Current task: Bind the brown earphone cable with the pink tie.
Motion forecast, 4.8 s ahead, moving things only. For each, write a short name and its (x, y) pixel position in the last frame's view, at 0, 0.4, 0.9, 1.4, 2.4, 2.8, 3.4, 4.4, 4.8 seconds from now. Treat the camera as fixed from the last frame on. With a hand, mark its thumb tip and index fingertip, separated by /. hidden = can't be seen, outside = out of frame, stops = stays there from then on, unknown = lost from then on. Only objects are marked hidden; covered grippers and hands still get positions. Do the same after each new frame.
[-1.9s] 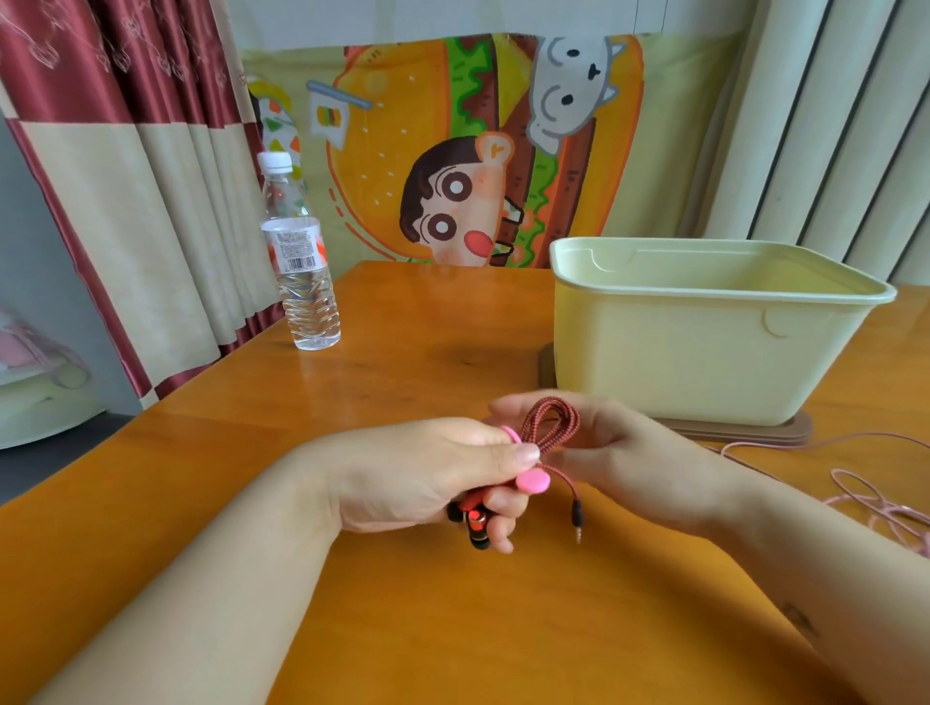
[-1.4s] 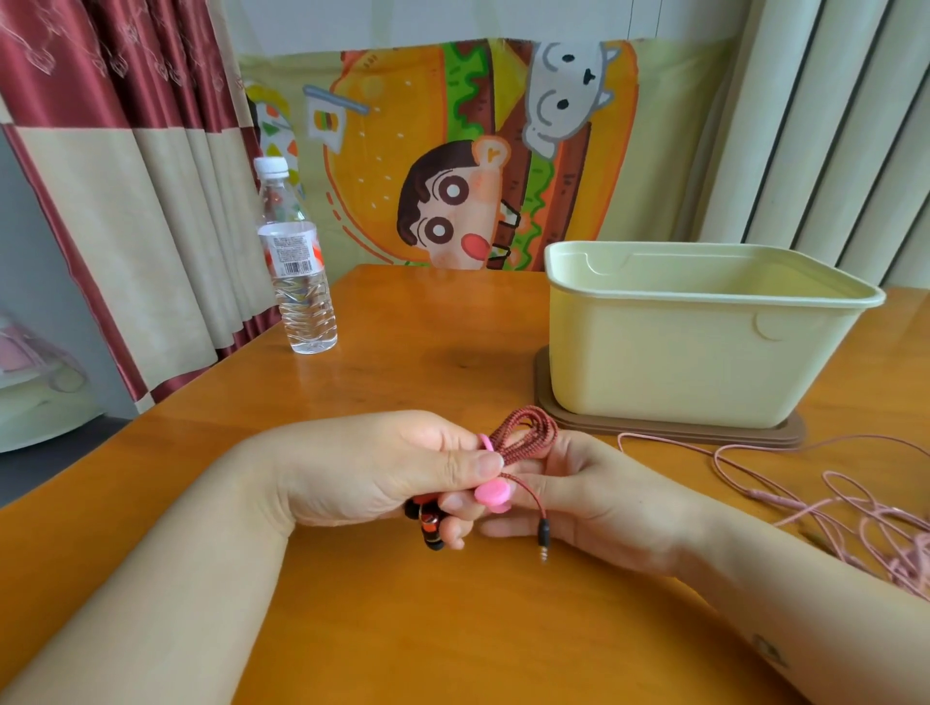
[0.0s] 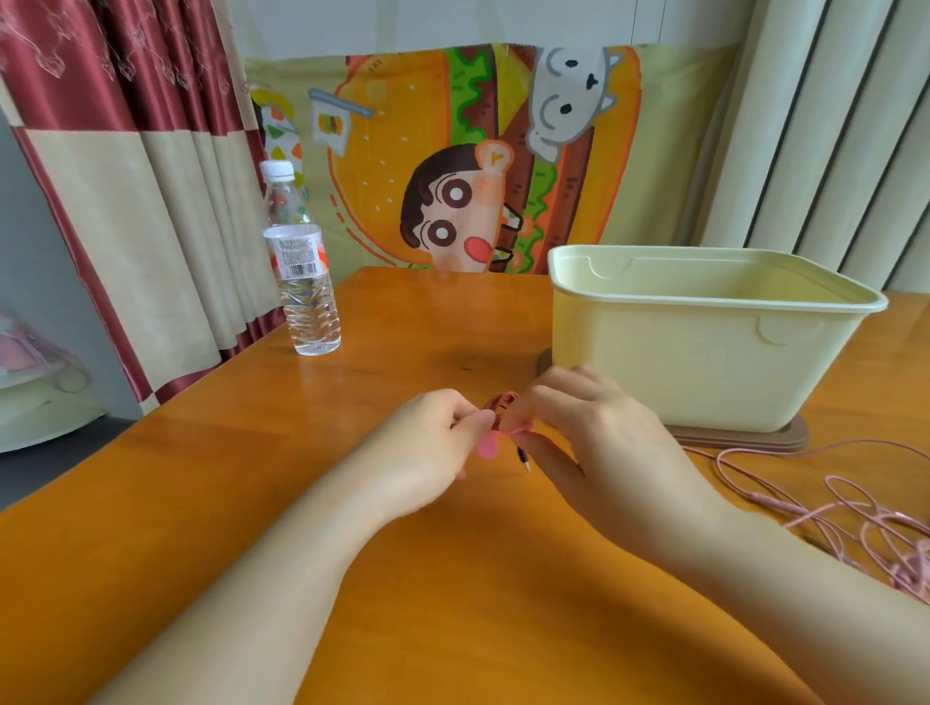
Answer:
brown braided earphone cable: (498, 411) (535, 434) (566, 456) (533, 405) (521, 400) (518, 395) (517, 422) (489, 431) (498, 436)
pink cable tie: (496, 439) (532, 429) (556, 438) (535, 421) (533, 406) (531, 395) (542, 402) (516, 417) (518, 419)
left hand: (494, 400)/(496, 438) (536, 413)/(536, 463) (573, 456)/(565, 471) (538, 408)/(550, 417) (523, 393)/(545, 403) (540, 395)/(550, 392) (538, 411)/(551, 420) (517, 406)/(539, 406) (512, 395)/(526, 414)
right hand: (510, 433)/(500, 437) (536, 398)/(523, 405) (543, 421)/(546, 423) (556, 405)/(534, 406) (534, 412)/(520, 415) (540, 406)/(517, 401) (540, 396)/(532, 408) (508, 427)/(502, 373) (518, 422)/(513, 425)

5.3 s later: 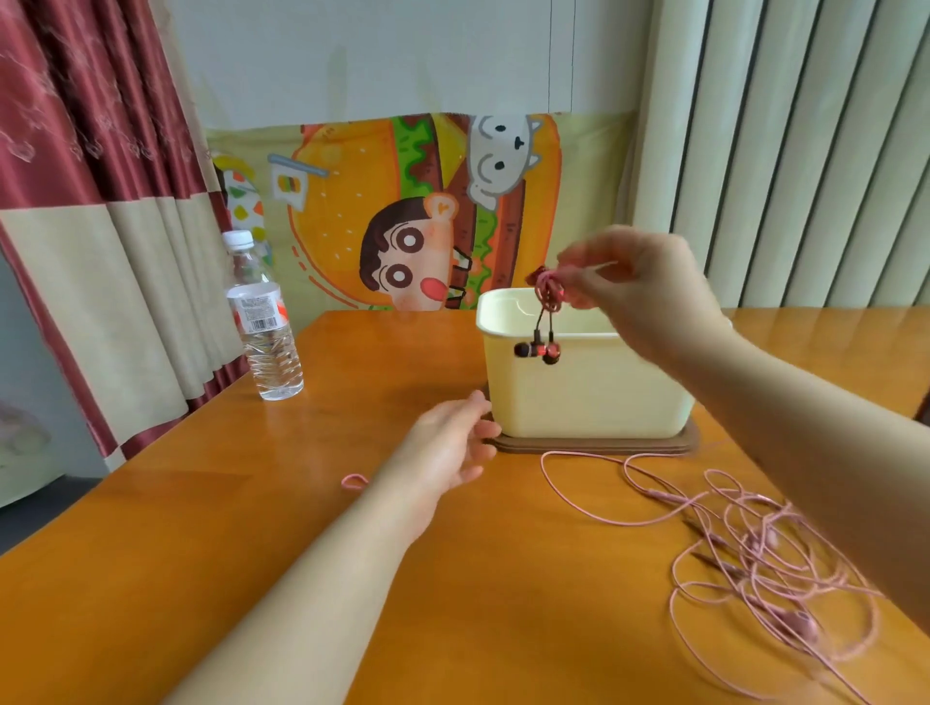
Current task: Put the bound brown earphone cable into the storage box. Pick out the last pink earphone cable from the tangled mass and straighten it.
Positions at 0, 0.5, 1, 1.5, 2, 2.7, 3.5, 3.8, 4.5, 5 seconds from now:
pink earphone cable: (756, 552) (756, 552) (770, 588) (776, 590) (788, 532) (681, 408) (693, 578) (632, 600) (547, 561) (702, 508)
left hand: (483, 391)/(498, 404) (562, 479)/(564, 466) (648, 496)/(671, 469) (638, 502)/(640, 486) (486, 282)/(514, 285) (217, 252)/(310, 303) (458, 435)/(467, 349) (629, 388)/(616, 389) (340, 477)/(355, 488) (599, 423)/(599, 378)
right hand: (554, 268)/(558, 265) (629, 315)/(611, 312) (690, 510)/(683, 501) (663, 522)/(661, 514) (661, 304)/(656, 314) (727, 262)/(693, 275) (579, 210)/(570, 308) (543, 278)/(560, 376) (585, 461)/(560, 453) (567, 396)/(563, 408)

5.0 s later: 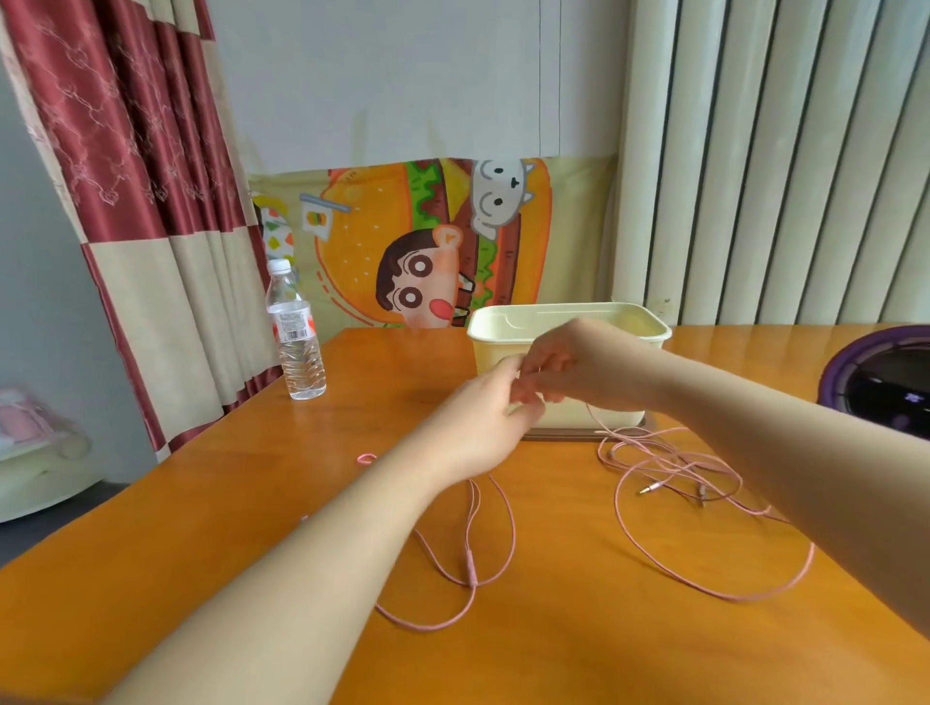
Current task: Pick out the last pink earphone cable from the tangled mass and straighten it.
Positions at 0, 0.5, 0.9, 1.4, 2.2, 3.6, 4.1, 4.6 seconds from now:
pink earphone cable: (610, 451) (599, 438) (618, 448) (564, 369) (579, 436) (634, 431) (555, 468) (480, 470)
left hand: (544, 396)/(549, 366) (398, 393)/(399, 370) (518, 358)/(534, 363) (372, 389)/(379, 364) (466, 322)/(490, 324) (611, 418)/(614, 450) (482, 406)/(501, 414) (360, 532)/(379, 507)
right hand: (522, 377)/(521, 386) (594, 362)/(594, 391) (533, 359)/(540, 379) (583, 349)/(570, 380) (544, 283)/(538, 313) (687, 352)/(696, 374) (621, 376)/(627, 374) (455, 589)/(450, 561)

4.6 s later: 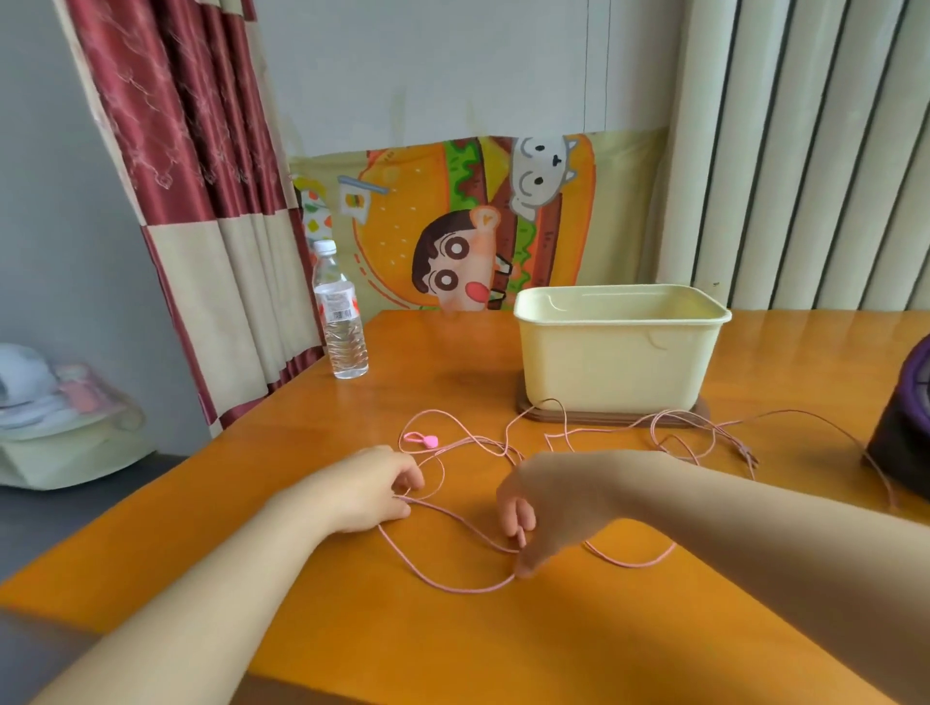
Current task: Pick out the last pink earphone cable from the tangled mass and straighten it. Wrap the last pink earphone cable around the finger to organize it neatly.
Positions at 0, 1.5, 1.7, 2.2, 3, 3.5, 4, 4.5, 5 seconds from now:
pink earphone cable: (530, 451) (494, 454) (484, 462) (499, 428) (537, 440) (561, 444) (562, 460) (562, 454) (555, 427)
left hand: (411, 507)/(428, 484) (409, 421)/(435, 411) (410, 439)/(432, 453) (438, 475)/(386, 490) (434, 283)/(443, 307) (475, 259)/(478, 281) (400, 289)/(408, 274) (439, 344)/(460, 341) (556, 369)/(578, 389)
right hand: (510, 565)/(501, 538) (490, 521)/(471, 521) (489, 487)/(476, 483) (492, 301)/(471, 297) (518, 323)/(531, 341) (551, 354)/(550, 378) (534, 411)/(547, 442) (493, 397)/(526, 430) (544, 279)/(551, 323)

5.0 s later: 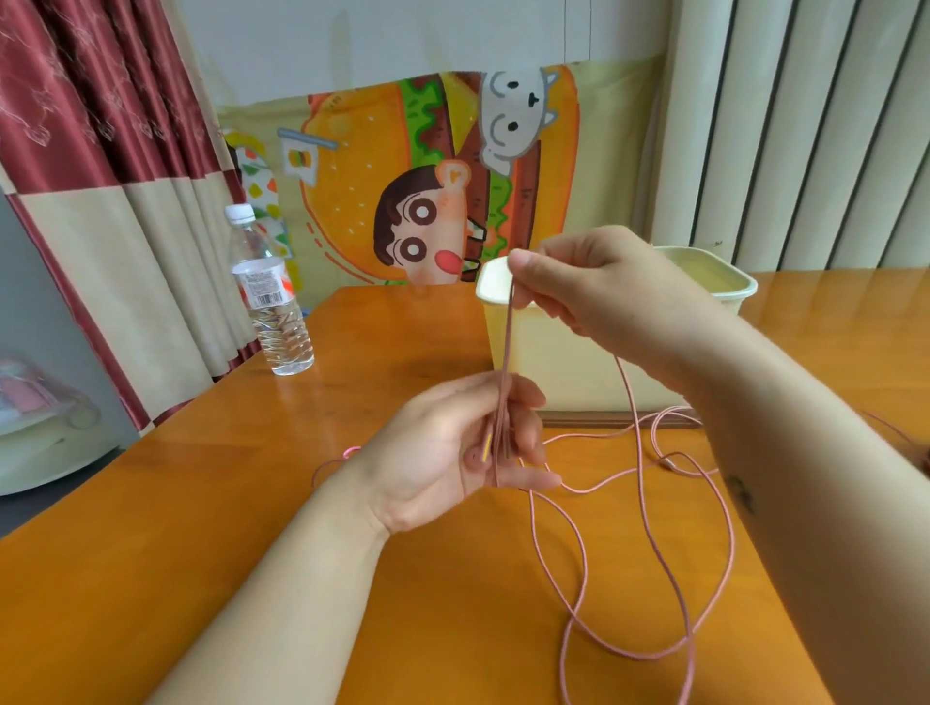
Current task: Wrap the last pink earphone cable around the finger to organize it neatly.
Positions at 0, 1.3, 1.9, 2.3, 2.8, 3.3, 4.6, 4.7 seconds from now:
pink earphone cable: (523, 465) (527, 448) (440, 400) (485, 409) (444, 377) (481, 405) (444, 381) (457, 390)
left hand: (524, 378)/(556, 408) (500, 371)/(538, 409) (398, 316)/(433, 297) (481, 346)/(521, 391) (423, 324)/(463, 316) (480, 330)/(518, 377) (423, 325)/(470, 322) (449, 339)/(498, 351)
right hand: (503, 246)/(514, 312) (476, 340)/(482, 355) (451, 432)/(459, 473) (502, 301)/(503, 355) (461, 443)/(451, 470) (483, 303)/(518, 341) (470, 451)/(469, 481) (465, 418)/(482, 450)

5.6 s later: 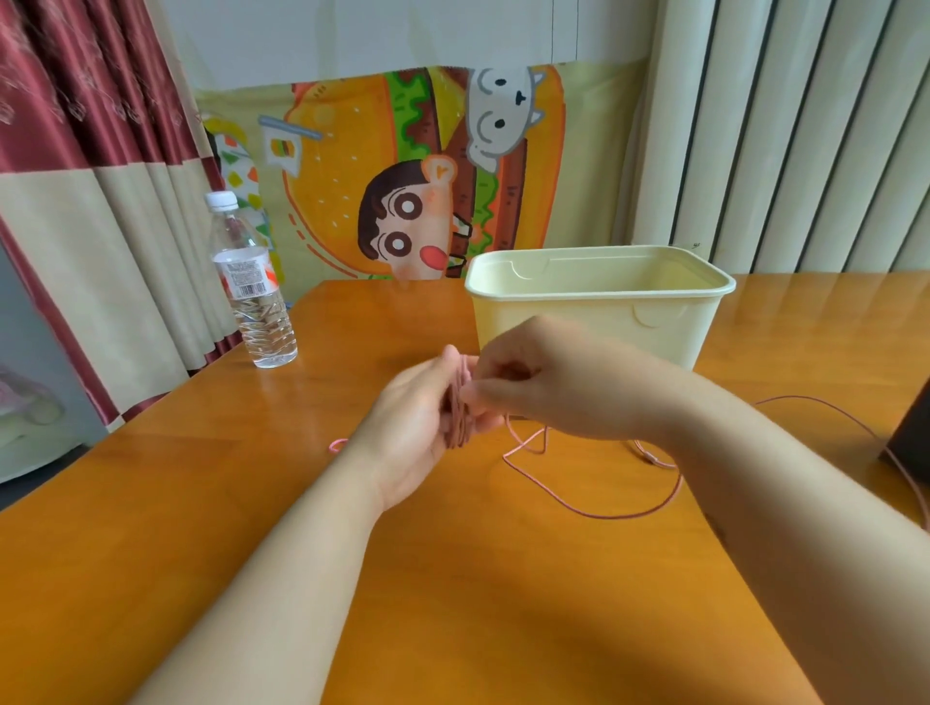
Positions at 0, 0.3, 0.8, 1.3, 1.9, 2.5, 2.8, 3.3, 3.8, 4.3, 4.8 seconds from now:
pink earphone cable: (458, 407) (486, 420) (391, 357) (470, 433) (362, 356) (458, 391) (412, 371) (434, 375) (456, 405) (420, 350) (484, 419)
left hand: (457, 345)/(500, 374) (496, 346)/(522, 398) (354, 306)/(391, 288) (494, 352)/(528, 415) (321, 311)/(369, 302) (440, 314)/(522, 337) (393, 309)/(449, 321) (407, 292)/(470, 292) (451, 334)/(509, 396) (373, 287)/(445, 283) (455, 324)/(532, 395)
right hand: (461, 386)/(489, 414) (476, 343)/(506, 372) (456, 444)/(458, 471) (500, 305)/(527, 362) (454, 417)/(468, 465) (480, 358)/(507, 405) (449, 422)/(452, 456) (454, 373)/(464, 422) (465, 359)/(484, 413) (457, 382)/(465, 427) (490, 325)/(517, 371)

